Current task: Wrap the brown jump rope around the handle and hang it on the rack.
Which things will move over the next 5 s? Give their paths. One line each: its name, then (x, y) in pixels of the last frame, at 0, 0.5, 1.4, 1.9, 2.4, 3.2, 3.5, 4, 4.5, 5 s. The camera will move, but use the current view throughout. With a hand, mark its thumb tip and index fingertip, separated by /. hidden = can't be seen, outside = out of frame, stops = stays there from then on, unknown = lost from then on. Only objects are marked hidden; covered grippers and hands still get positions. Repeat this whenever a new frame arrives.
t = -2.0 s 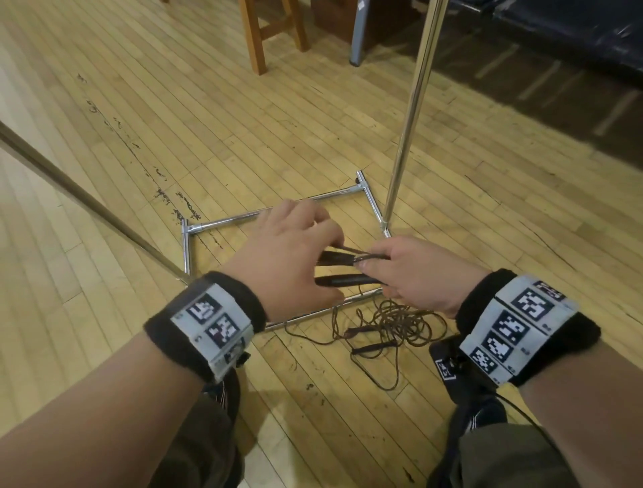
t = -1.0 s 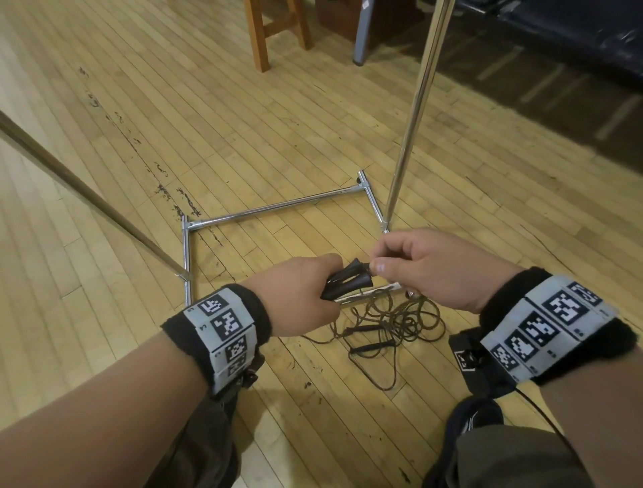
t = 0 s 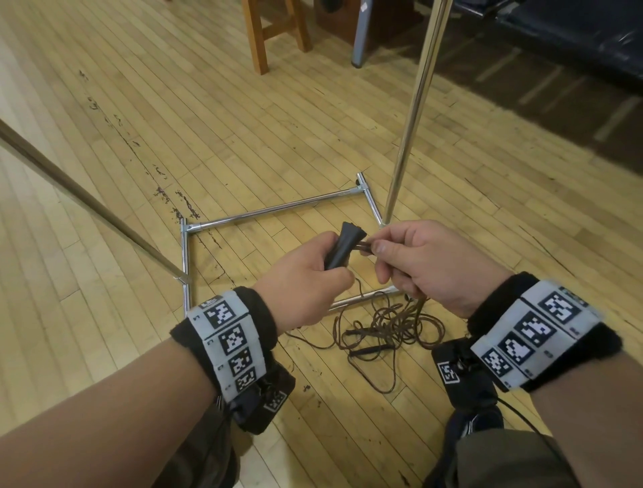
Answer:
brown jump rope with black handles: (343, 249) (333, 260) (342, 235) (291, 216) (328, 221) (370, 317) (363, 298) (355, 269) (362, 265) (331, 232)
left hand: (353, 274)/(345, 265) (317, 274)/(318, 261) (350, 253)/(351, 243) (295, 231)/(302, 226) (332, 243)/(335, 238) (362, 327)/(362, 331) (369, 322)/(354, 325) (362, 293)/(360, 287) (364, 291)/(363, 286) (348, 253)/(355, 251)
right hand: (376, 245)/(365, 253) (365, 266)/(357, 257) (362, 239)/(380, 277) (397, 233)/(391, 237) (348, 254)/(330, 250) (385, 245)/(376, 237) (366, 267)/(366, 242) (370, 267)/(360, 272) (384, 255)/(388, 253) (342, 281)/(323, 262)

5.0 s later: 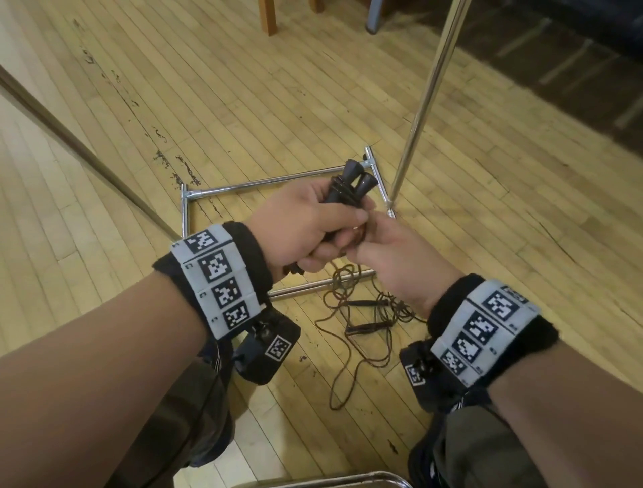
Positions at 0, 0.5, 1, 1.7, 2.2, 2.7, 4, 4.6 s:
brown jump rope with black handles: (342, 196) (330, 229) (374, 310) (349, 234) (332, 222) (364, 227) (350, 244) (335, 232)
left hand: (359, 219)/(365, 217) (318, 240)/(324, 239) (362, 325)/(348, 336) (347, 272)/(353, 278) (324, 244)/(333, 232) (364, 282)/(372, 197) (338, 253)/(348, 224) (322, 255)/(322, 262)
right hand: (349, 249)/(331, 228) (355, 256)/(350, 262) (356, 275)/(364, 271) (363, 234)/(356, 253) (361, 242)/(349, 264) (363, 254)/(377, 264) (359, 248)/(367, 252) (337, 249)/(333, 240)

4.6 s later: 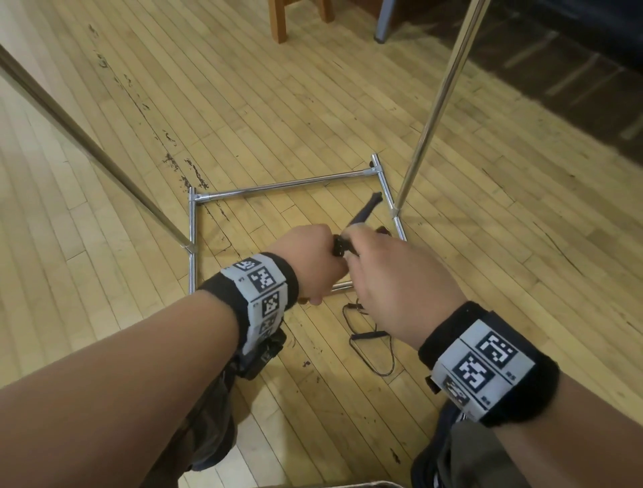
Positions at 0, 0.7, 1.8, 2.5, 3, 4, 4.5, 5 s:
brown jump rope with black handles: (346, 239) (371, 241) (349, 203) (383, 314) (332, 217) (346, 202) (361, 275) (348, 251)
left hand: (332, 261)/(331, 268) (369, 265)/(365, 250) (355, 191)/(356, 209) (371, 330)/(364, 312) (333, 238)/(332, 242) (352, 210)/(344, 227) (358, 303)/(349, 298) (342, 260)/(335, 269)
right hand: (348, 257)/(344, 248) (374, 221)/(374, 262) (374, 228)/(351, 212) (399, 250)/(391, 262) (394, 265)/(377, 266) (339, 251)/(327, 260) (378, 283)/(364, 280) (367, 266)/(355, 258)

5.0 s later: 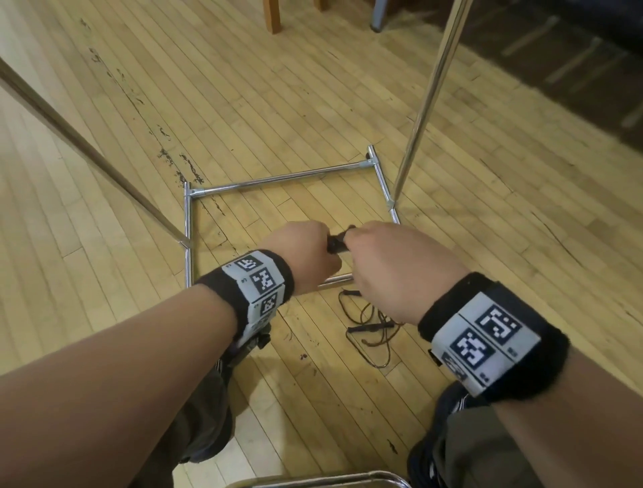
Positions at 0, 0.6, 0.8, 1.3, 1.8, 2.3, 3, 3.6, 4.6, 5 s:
brown jump rope with black handles: (338, 242) (346, 197) (357, 283) (365, 267) (365, 272) (357, 280) (342, 217) (332, 199) (333, 226) (340, 231)
left hand: (333, 252)/(325, 261) (362, 209)/(350, 232) (362, 312)/(344, 314) (375, 285)/(357, 290) (376, 294)/(363, 295) (359, 294)/(348, 297) (355, 236)/(353, 236) (334, 199)/(340, 213) (341, 237)/(337, 239) (371, 207)/(360, 226)
right hand: (356, 257)/(344, 249) (351, 241)/(351, 264) (357, 266)/(360, 269) (371, 197)/(363, 240) (376, 189)/(369, 248) (364, 228)/(390, 255) (357, 244)/(357, 268) (344, 242)/(344, 265) (347, 227)/(371, 260) (372, 234)/(384, 260)

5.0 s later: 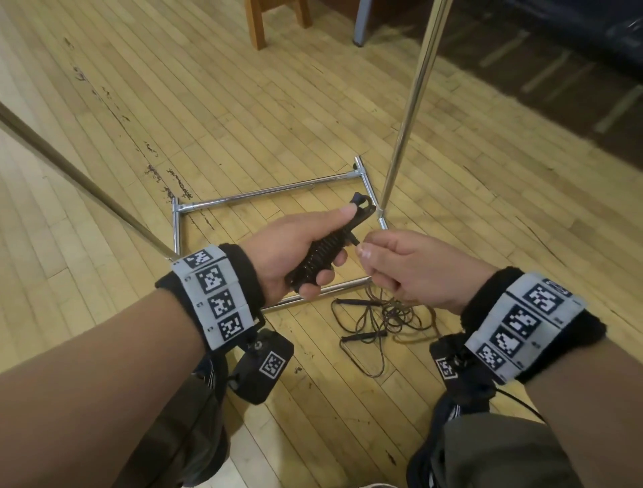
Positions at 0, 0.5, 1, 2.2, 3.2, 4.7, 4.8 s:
brown jump rope with black handles: (328, 247) (358, 306) (313, 245) (317, 228) (348, 310) (324, 235) (327, 236)
left hand: (356, 222)/(347, 240) (372, 322)/(346, 320) (329, 257)/(326, 255) (332, 242)/(334, 237) (359, 328)/(325, 333) (344, 242)/(338, 240) (348, 242)/(344, 242)
right hand: (359, 248)/(371, 273) (367, 292)/(359, 295) (339, 252)/(357, 273) (335, 239)/(340, 258) (357, 273)/(351, 278) (346, 254)/(353, 272) (351, 250)/(358, 269)

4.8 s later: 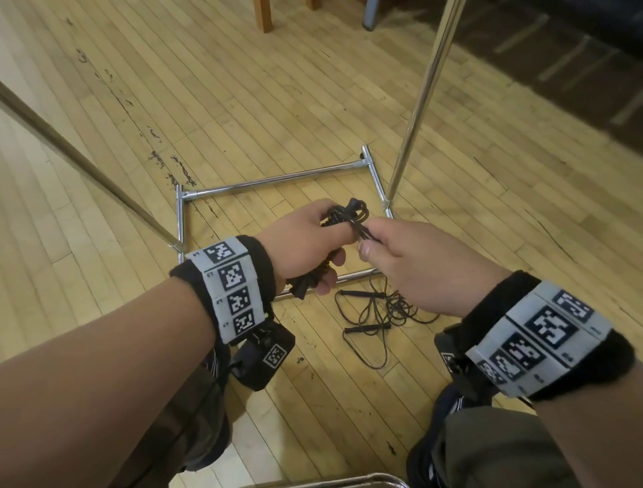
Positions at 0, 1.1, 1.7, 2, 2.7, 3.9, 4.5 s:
brown jump rope with black handles: (335, 225) (330, 238) (312, 224) (320, 240) (334, 241) (345, 274) (340, 224)
left hand: (356, 233)/(351, 233) (345, 197)/(360, 223) (323, 178)/(345, 207) (341, 203)/(348, 235) (358, 251)/(352, 250) (351, 291)/(342, 270) (357, 243)/(357, 229)
right hand: (360, 240)/(367, 261) (368, 231)/(382, 249) (376, 221)/(362, 224) (371, 220)/(364, 212) (354, 226)/(352, 229) (341, 246)/(375, 272) (372, 215)/(367, 225)

